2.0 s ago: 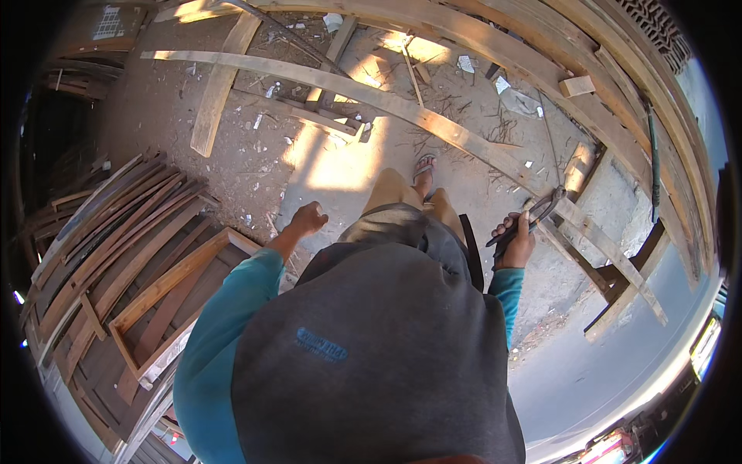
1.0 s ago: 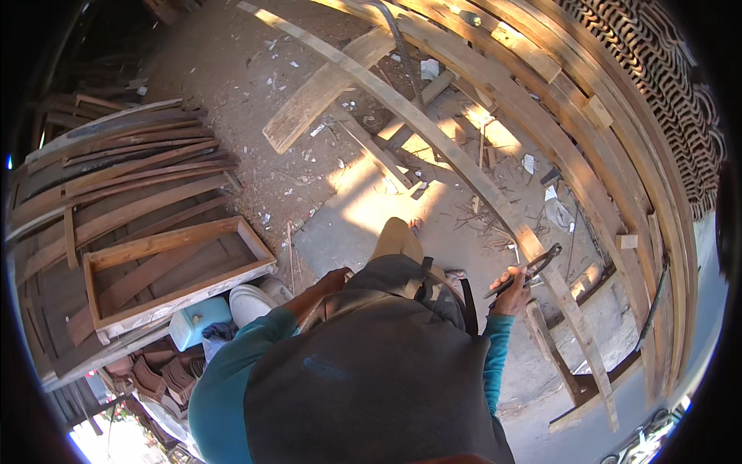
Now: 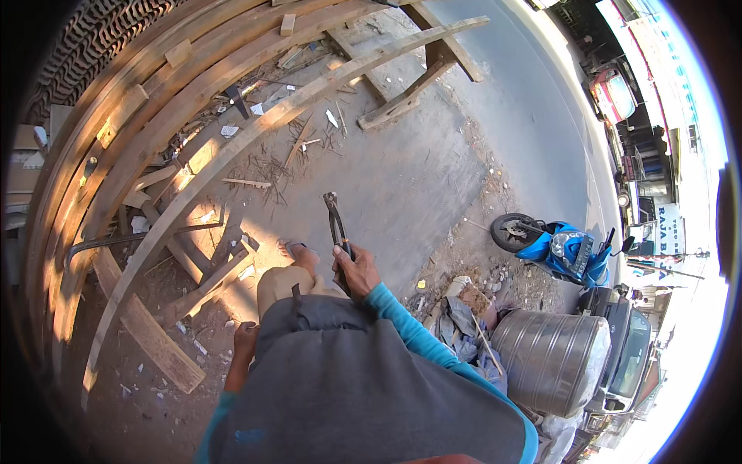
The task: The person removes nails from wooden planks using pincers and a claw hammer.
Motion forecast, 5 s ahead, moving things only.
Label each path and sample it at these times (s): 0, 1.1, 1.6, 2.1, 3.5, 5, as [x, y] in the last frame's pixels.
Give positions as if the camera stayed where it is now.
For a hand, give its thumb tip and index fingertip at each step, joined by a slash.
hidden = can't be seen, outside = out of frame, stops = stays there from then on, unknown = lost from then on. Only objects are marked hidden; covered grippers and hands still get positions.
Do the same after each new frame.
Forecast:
metal pincers: [337, 226] [171, 384] [100, 365] [105, 358] [116, 385] [106, 381]
long pale wooden plank: [238, 144] [238, 144] [238, 144] [238, 144] [163, 288] [164, 300]
left hand: [257, 324]/[252, 322] [219, 433]/[221, 432] [177, 431]/[174, 427] [99, 392]/[85, 382] [103, 380]/[95, 365] [95, 377]/[88, 356]
right hand: [335, 248]/[336, 261] [180, 397]/[185, 390] [103, 374]/[112, 373] [110, 371]/[118, 372] [123, 405]/[124, 391] [109, 391]/[113, 398]

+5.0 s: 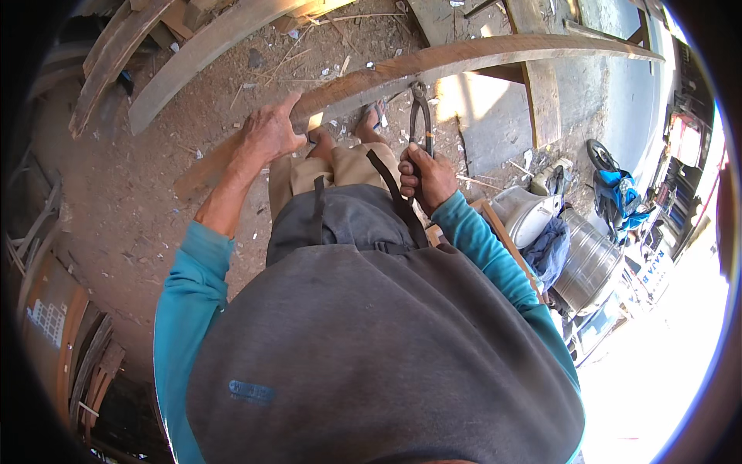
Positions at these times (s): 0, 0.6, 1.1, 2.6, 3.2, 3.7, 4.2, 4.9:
metal pincers: [420, 124] [389, 119] [428, 126] [385, 98] [466, 153] [521, 175] [534, 179] [590, 161]
long pale wooden plank: [470, 56] [470, 55] [472, 51] [488, 37] outside stops
left hand: [297, 132]/[296, 88] [294, 132]/[296, 85] [294, 133]/[295, 82] [288, 122]/[292, 91] [397, 112]/[373, 74] [543, 155]/[535, 153] [564, 90]/[558, 93] [586, 103]/[576, 82]
right hand: [412, 145]/[407, 159] [370, 128]/[356, 141] [437, 135]/[415, 134] [367, 125]/[372, 121] [462, 175]/[466, 168] [515, 195]/[520, 184] [527, 195]/[527, 188] [589, 164]/[583, 160]

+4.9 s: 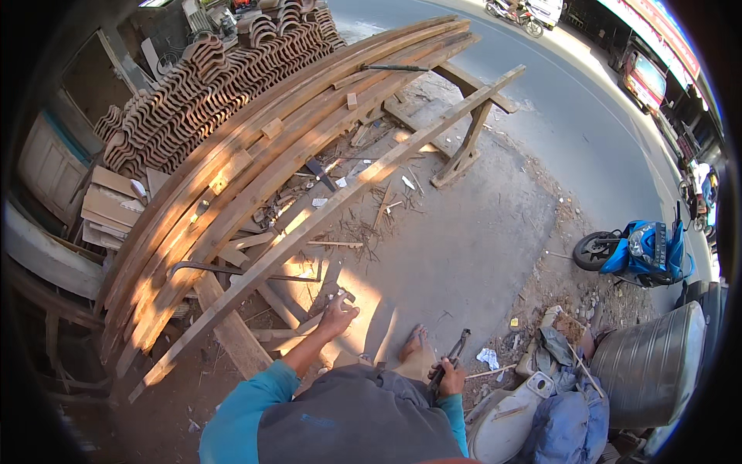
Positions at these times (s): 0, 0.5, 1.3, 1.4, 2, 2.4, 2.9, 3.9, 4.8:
metal pincers: [453, 354] [461, 234] [428, 159] [429, 158] [428, 159] [436, 140] [440, 155] [435, 154] [455, 114]
long pale wooden plank: [336, 204] [336, 204] [378, 184] [379, 184] [387, 196] [379, 195] [390, 187] [400, 192] [386, 173]
left hand: [357, 310]/[344, 295] [346, 269]/[328, 255] [348, 211]/[331, 206] [349, 213]/[332, 208] [334, 216]/[329, 226] [331, 209]/[329, 217] [331, 212]/[327, 217] [331, 219]/[324, 223] [378, 161]/[366, 157]
right hand: [447, 361]/[442, 361] [458, 246]/[455, 252] [427, 164]/[426, 180] [429, 163]/[427, 179] [435, 158]/[442, 175] [444, 136]/[447, 155] [447, 153]/[455, 168] [444, 154]/[452, 168] [447, 124]/[449, 131]

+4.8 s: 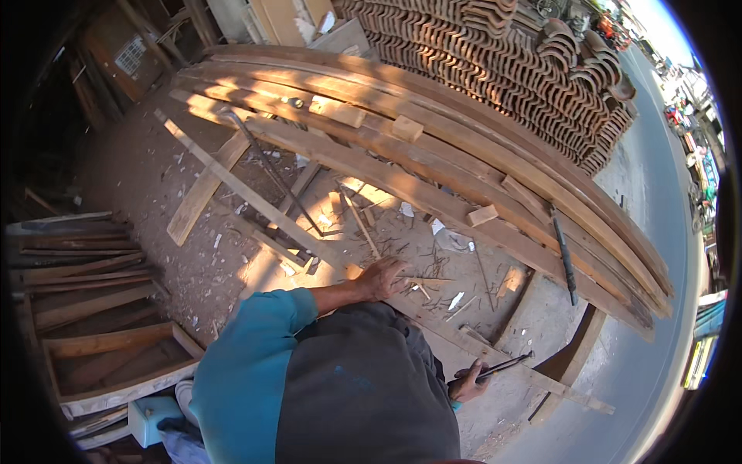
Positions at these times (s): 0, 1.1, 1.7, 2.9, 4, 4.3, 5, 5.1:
metal pincers: [501, 367] [491, 363] [497, 372] [494, 380] [563, 340] [581, 316] [590, 264] [592, 259]
long pale wooden plank: [388, 296] [428, 319] [447, 331] [450, 349] [387, 227] [399, 180] [485, 143] [489, 144]
left hand: [404, 281]/[407, 264] [287, 236]/[302, 232] [280, 229]/[300, 231] [284, 215]/[291, 216] [285, 176]/[306, 186] [317, 144]/[333, 151] [360, 98]/[360, 107] [362, 95]/[361, 105]
right hand: [481, 360]/[477, 362] [506, 359]/[493, 351] [511, 369]/[505, 354] [510, 373]/[502, 365] [585, 327]/[578, 319] [600, 301]/[596, 297] [608, 258]/[602, 252] [605, 251]/[599, 248]

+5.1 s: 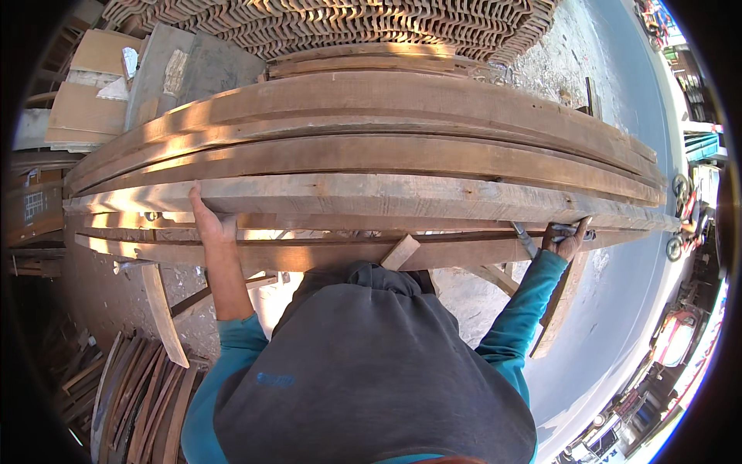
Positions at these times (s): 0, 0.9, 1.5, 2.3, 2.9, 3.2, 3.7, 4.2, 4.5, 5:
metal pincers: [570, 232] [545, 190] [421, 128] [434, 141] stops
long pale wooden plank: [383, 197] [337, 99] stops
long reddish-brown wooden plank: [362, 252] [362, 252] [362, 252] [362, 252] [362, 252] [362, 252] [362, 252] [362, 252] [285, 242] [289, 230]
claw hammer: [524, 239] [524, 239] [524, 239] [512, 228] [526, 165] [539, 169] stops
small wooden block: [400, 253] [400, 253] [400, 253] [360, 208] [343, 202] stops
short wooden batten offcut: [450, 191] [450, 191] [450, 191] [450, 191] [450, 191] [455, 195] [427, 227] [339, 131] stops
left hand: [195, 182]/[207, 175] [299, 169]/[274, 145] [318, 248]/[311, 235] [360, 222]/[362, 200] [365, 255]/[362, 237] [355, 278]/[344, 263] [319, 287]/[304, 276] [210, 256]/[193, 252] [193, 247]/[173, 236] [226, 258]/[218, 231]
right hand: [588, 219]/[579, 207] [534, 183]/[526, 184] [444, 154]/[458, 132] [511, 244]/[519, 236] [521, 169]/[525, 150] [490, 210]/[496, 190] [468, 240]/[468, 217] [383, 154]/[385, 131] [375, 260]/[375, 229] [380, 257]/[381, 228]

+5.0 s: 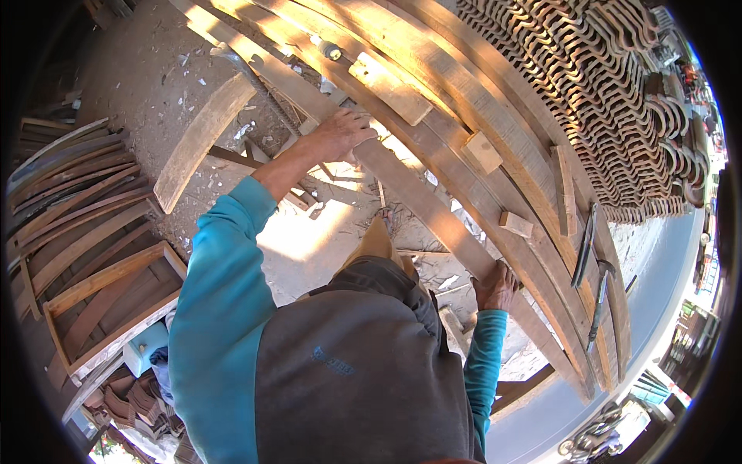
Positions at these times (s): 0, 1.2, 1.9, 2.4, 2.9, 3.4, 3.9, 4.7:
long reddish-brown wooden plank: [417, 195] [428, 195] [392, 303] [411, 310] [394, 310] [360, 295] [362, 274] [372, 291]
left hand: [350, 162]/[375, 135] [347, 148]/[378, 121] [297, 240]/[322, 220] [320, 257]/[336, 224] [313, 261]/[322, 234] [313, 264]/[323, 251] [315, 243]/[324, 225] [312, 245]/[319, 235]
right hand: [475, 279]/[499, 261] [489, 302]/[523, 278] [424, 346]/[452, 333] [408, 322]/[431, 313] [401, 329]/[419, 320] [399, 339]/[416, 335] [399, 321]/[418, 315] [418, 291]/[440, 284]

